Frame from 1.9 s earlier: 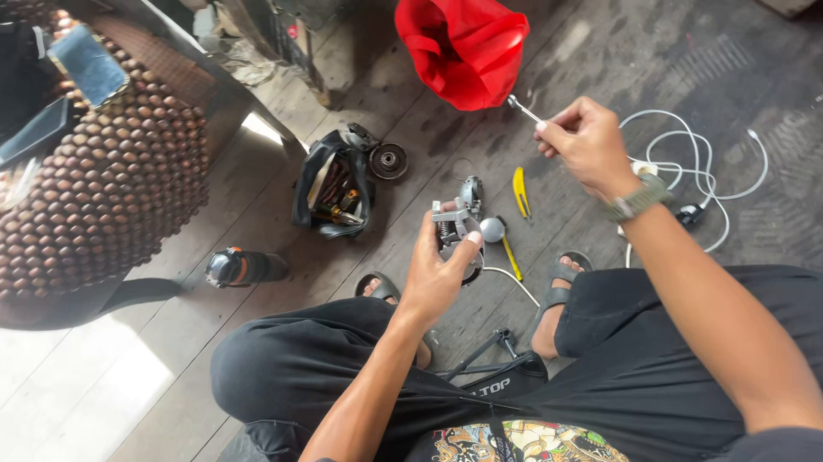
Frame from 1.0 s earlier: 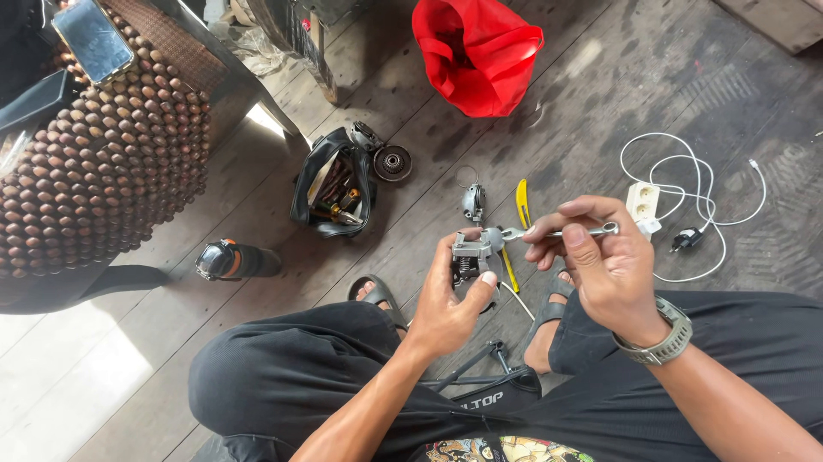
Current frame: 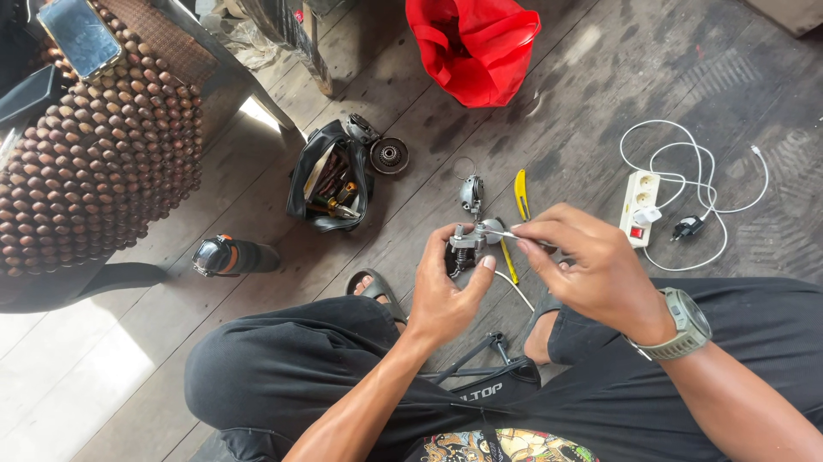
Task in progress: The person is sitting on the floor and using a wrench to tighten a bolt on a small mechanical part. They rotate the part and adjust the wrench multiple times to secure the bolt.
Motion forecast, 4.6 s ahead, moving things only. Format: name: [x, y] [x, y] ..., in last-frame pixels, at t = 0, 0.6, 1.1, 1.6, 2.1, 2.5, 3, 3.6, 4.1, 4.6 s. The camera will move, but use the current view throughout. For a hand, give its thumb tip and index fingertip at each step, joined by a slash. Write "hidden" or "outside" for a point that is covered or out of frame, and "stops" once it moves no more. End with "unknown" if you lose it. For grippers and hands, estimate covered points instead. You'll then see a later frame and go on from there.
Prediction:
silver combination wrench: [525, 239] [518, 252] [528, 247] [541, 223] [536, 212] [568, 227] [524, 258] [528, 233] [559, 200] [528, 250]
small metal mechanical assembly: [467, 249] [482, 260] [478, 256] stops
left hand: [490, 260]/[471, 224] [510, 275]/[483, 242] [509, 276]/[488, 245] [492, 271]/[491, 222] [496, 271]/[486, 233] [498, 272]/[473, 234] [500, 269]/[467, 232] [494, 264]/[462, 231] [499, 273]/[469, 235] [502, 270]/[469, 232]
right hand: [520, 239]/[512, 236] [523, 249]/[496, 244] [527, 253]/[496, 231] [539, 225]/[538, 207] [547, 203]/[529, 202] [568, 225]/[562, 222] [513, 263]/[510, 252] [528, 236]/[522, 226] [569, 193]/[553, 195] [518, 254]/[521, 245]

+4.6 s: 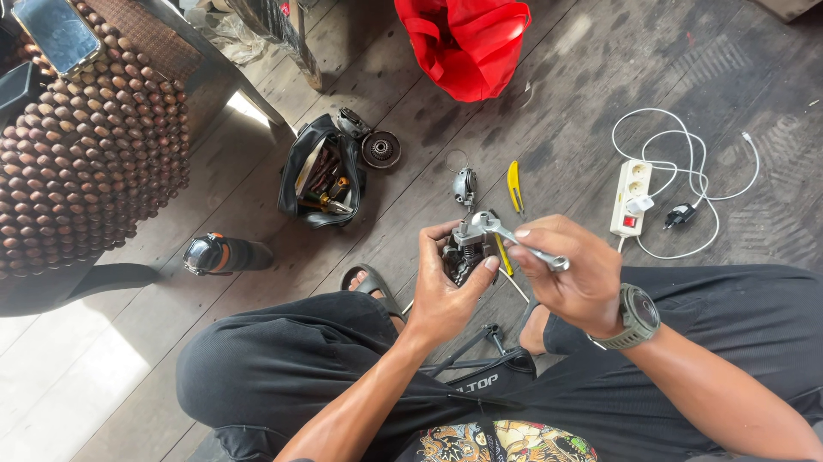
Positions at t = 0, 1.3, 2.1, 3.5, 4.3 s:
silver combination wrench: [518, 240] [536, 233] [531, 212] [531, 218] [519, 252]
right hand: [508, 244]/[511, 236] [527, 232]/[528, 224] [537, 208]/[524, 207] [528, 215]/[520, 208] [510, 256]/[507, 244]

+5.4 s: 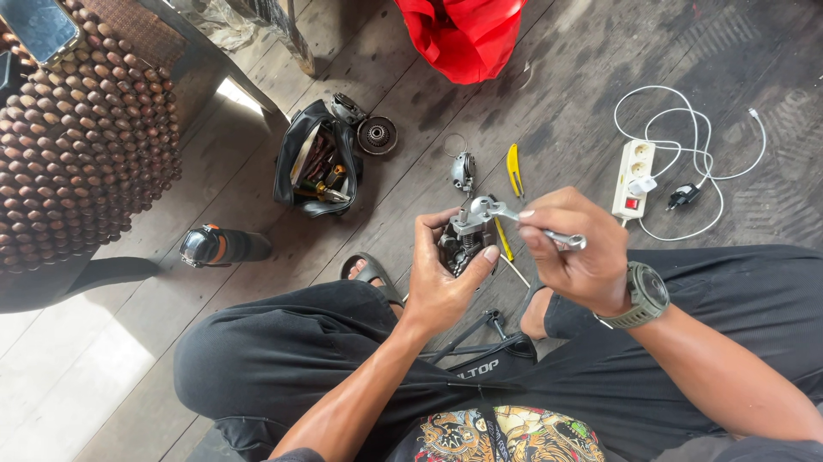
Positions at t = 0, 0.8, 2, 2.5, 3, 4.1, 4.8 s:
silver combination wrench: [534, 225] [507, 237] [511, 236] [530, 187] [534, 215] [548, 203] [517, 238]
right hand: [522, 226]/[521, 218] [498, 243]/[493, 229] [498, 238]/[494, 226] [538, 176]/[514, 182] [529, 214]/[522, 209] [548, 197]/[532, 199] [502, 234]/[500, 223]

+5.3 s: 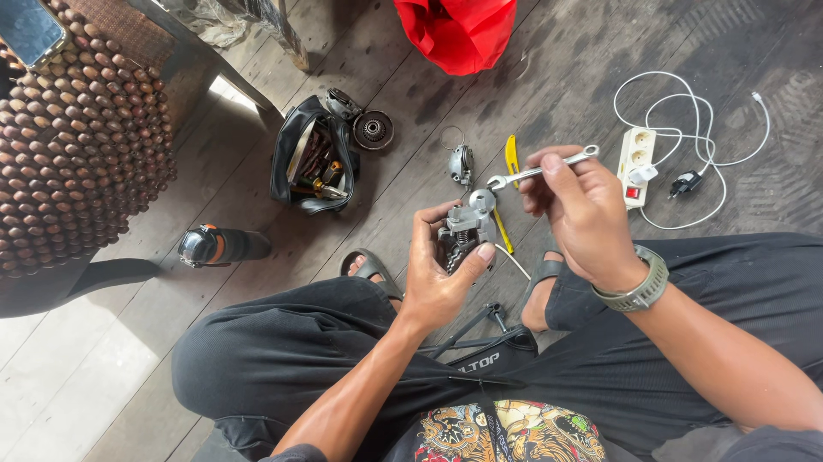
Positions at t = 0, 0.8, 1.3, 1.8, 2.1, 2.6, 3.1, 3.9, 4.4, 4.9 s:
silver combination wrench: [543, 168] [522, 216] [524, 178] [528, 218] [504, 234] [537, 168] [524, 217] [506, 232] [528, 179] [526, 211]
right hand: [548, 157]/[528, 165] [513, 212]/[511, 205] [529, 163]/[509, 175] [512, 218]/[511, 206] [494, 238]/[488, 228] [543, 157]/[530, 161] [516, 222]/[517, 216] [494, 240]/[491, 228] [535, 165]/[521, 164] [514, 213]/[517, 201]

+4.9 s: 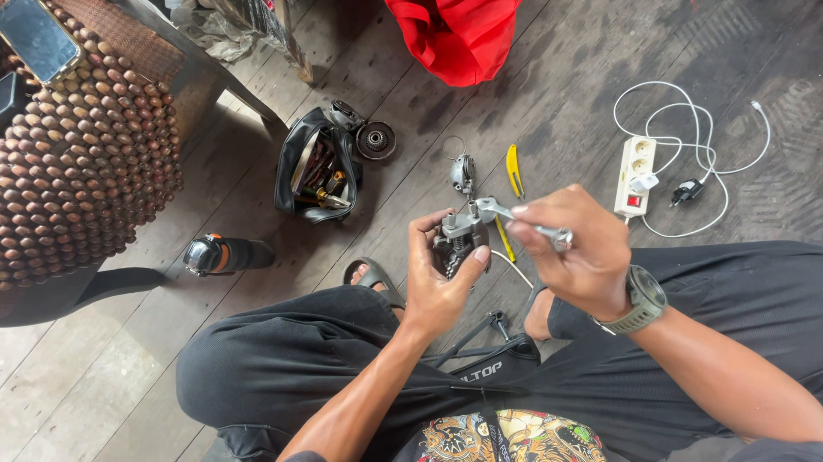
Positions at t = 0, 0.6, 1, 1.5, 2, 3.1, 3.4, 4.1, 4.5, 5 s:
silver combination wrench: [523, 222] [493, 258] [484, 261] [523, 201] [548, 200] [544, 179] [524, 230] [527, 215] [543, 201] [518, 229]
right hand: [512, 224]/[514, 213] [489, 273]/[476, 259] [491, 284]/[464, 269] [525, 194]/[523, 189] [552, 195]/[547, 193] [557, 162]/[539, 172] [517, 235]/[519, 231] [532, 208]/[521, 201] [553, 193]/[541, 194] [511, 234]/[511, 227]

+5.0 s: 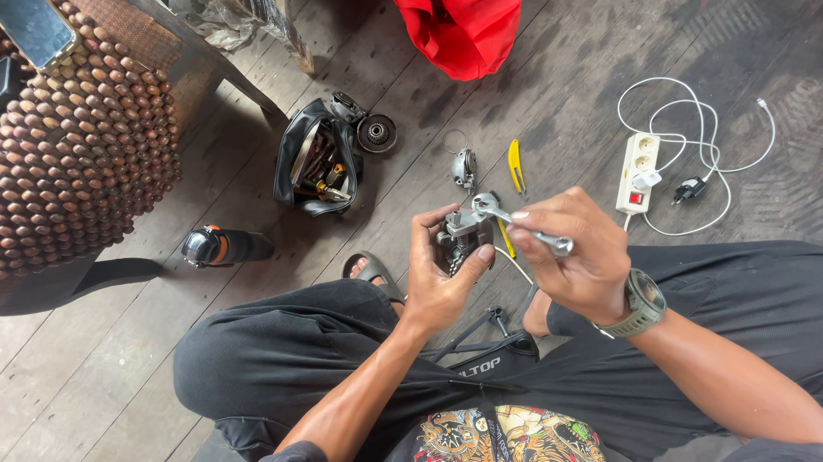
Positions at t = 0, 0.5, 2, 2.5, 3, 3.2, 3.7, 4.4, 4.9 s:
silver combination wrench: [521, 225] [549, 176] [517, 234] [534, 188] [540, 211] [519, 229] [494, 255] [513, 232] [554, 196]
left hand: [490, 252]/[455, 210] [491, 258]/[469, 211] [492, 250]/[453, 210] [496, 256]/[463, 212] [482, 245]/[447, 208] [490, 245]/[448, 208] [480, 242]/[440, 197] [496, 244]/[454, 202] [497, 252]/[468, 207]
right hand: [514, 230]/[513, 223] [565, 160]/[540, 170] [509, 241]/[509, 229] [551, 173]/[527, 182] [538, 210]/[531, 210] [510, 238]/[508, 226] [493, 282]/[476, 262] [512, 238]/[504, 223] [555, 191]/[540, 187]

